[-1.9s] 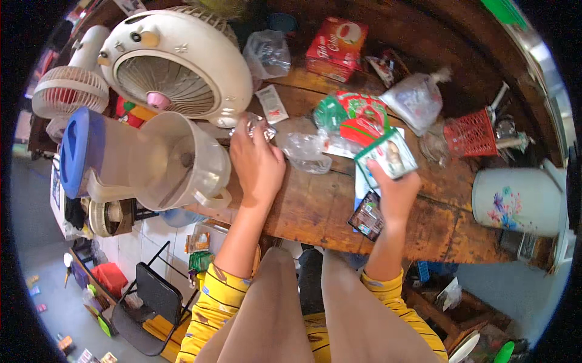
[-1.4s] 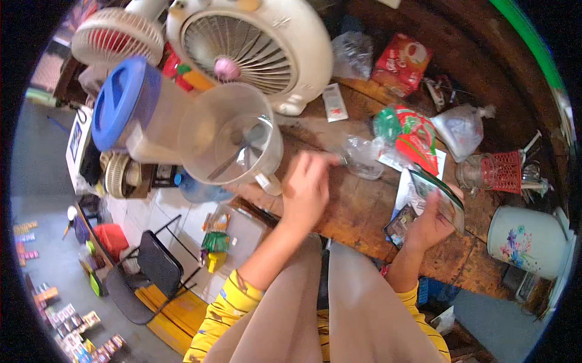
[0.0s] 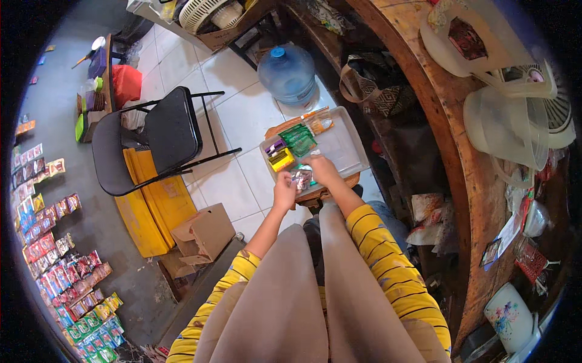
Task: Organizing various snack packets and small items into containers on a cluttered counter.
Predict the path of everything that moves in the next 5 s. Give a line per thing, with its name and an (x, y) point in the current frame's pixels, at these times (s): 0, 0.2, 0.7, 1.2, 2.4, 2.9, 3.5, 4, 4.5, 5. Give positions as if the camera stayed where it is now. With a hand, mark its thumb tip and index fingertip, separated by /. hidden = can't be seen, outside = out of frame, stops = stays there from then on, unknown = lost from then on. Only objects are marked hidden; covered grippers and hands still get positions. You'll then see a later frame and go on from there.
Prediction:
black snack packet: (491, 252) (491, 252) (491, 252) (491, 252) (488, 255) (453, 255) (330, 146) (291, 116) (287, 124) hidden
small white sachet with red mark: (519, 143) (519, 143) (519, 143) (519, 143) (517, 143) (461, 230) (309, 172) (301, 158) (301, 161) (303, 162)
left hand: (295, 181)/(290, 174) (297, 181)/(292, 177) (297, 183)/(292, 165) (307, 183)/(300, 174) (510, 151)/(515, 150) (435, 244)/(447, 241) (313, 176)/(312, 167) (299, 146)/(291, 131) (298, 153)/(296, 147) (298, 154)/(297, 150)
right hand: (307, 170)/(302, 164) (309, 173)/(308, 163) (307, 163)/(305, 160) (333, 187)/(333, 165) (484, 246)/(495, 250) (440, 250)/(449, 246) (336, 145)/(340, 137) (299, 113)/(298, 108) (294, 117)/(291, 118) (297, 132)/(299, 132)

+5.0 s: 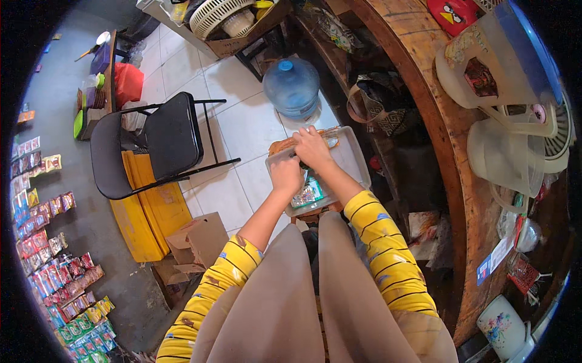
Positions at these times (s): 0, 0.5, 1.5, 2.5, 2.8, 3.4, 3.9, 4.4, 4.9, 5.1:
small white sachet with red mark: (303, 180) (298, 195) hidden hidden hidden hidden hidden hidden hidden hidden
clear plastic bag with green contents: (509, 214) (509, 214) (509, 214) (454, 246) (312, 196) (333, 179) (328, 165) (332, 168) stops
red and green snack bag: (519, 222) (519, 222) (519, 222) (500, 272) (381, 215) (340, 191) (347, 186) stops
tied plastic bag of white powder: (528, 234) (528, 234) (528, 234) (528, 234) (528, 234) (528, 234) (528, 234) (528, 234) (522, 225) (525, 218)
left hand: (298, 171)/(297, 167) (292, 198)/(289, 194) (370, 234)/(374, 214) (442, 267)/(435, 264) (315, 202)/(311, 206) (335, 179)/(331, 173) (337, 178)/(331, 166) (475, 261)/(482, 251) (498, 208)/(503, 204) (501, 217)/(501, 213)
right hand: (298, 149)/(301, 150) (299, 148)/(299, 147) (447, 240)/(453, 234) (497, 294)/(503, 287) (400, 219)/(394, 220) (354, 190)/(346, 185) (359, 202)/(361, 192) (503, 257)/(507, 254) (539, 226)/(541, 232) (527, 217)/(536, 224)

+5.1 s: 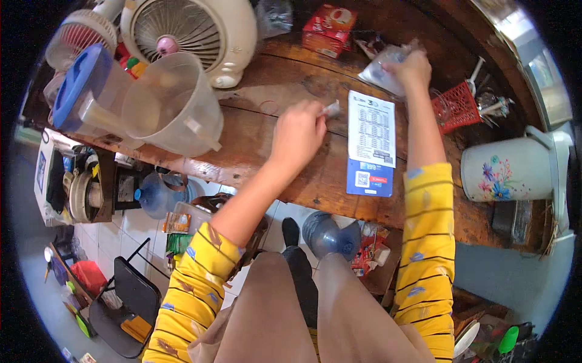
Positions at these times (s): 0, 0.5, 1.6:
narrow white sachet with red mark: (331, 110) (211, 241) (214, 258)
tied plastic bag of white powder: (387, 70) (313, 208) (178, 224)
left hand: (322, 118)/(317, 114) (212, 250)/(205, 236) (217, 263)/(209, 259)
right hand: (384, 67)/(408, 55) (314, 227)/(363, 163) (186, 228)/(168, 218)

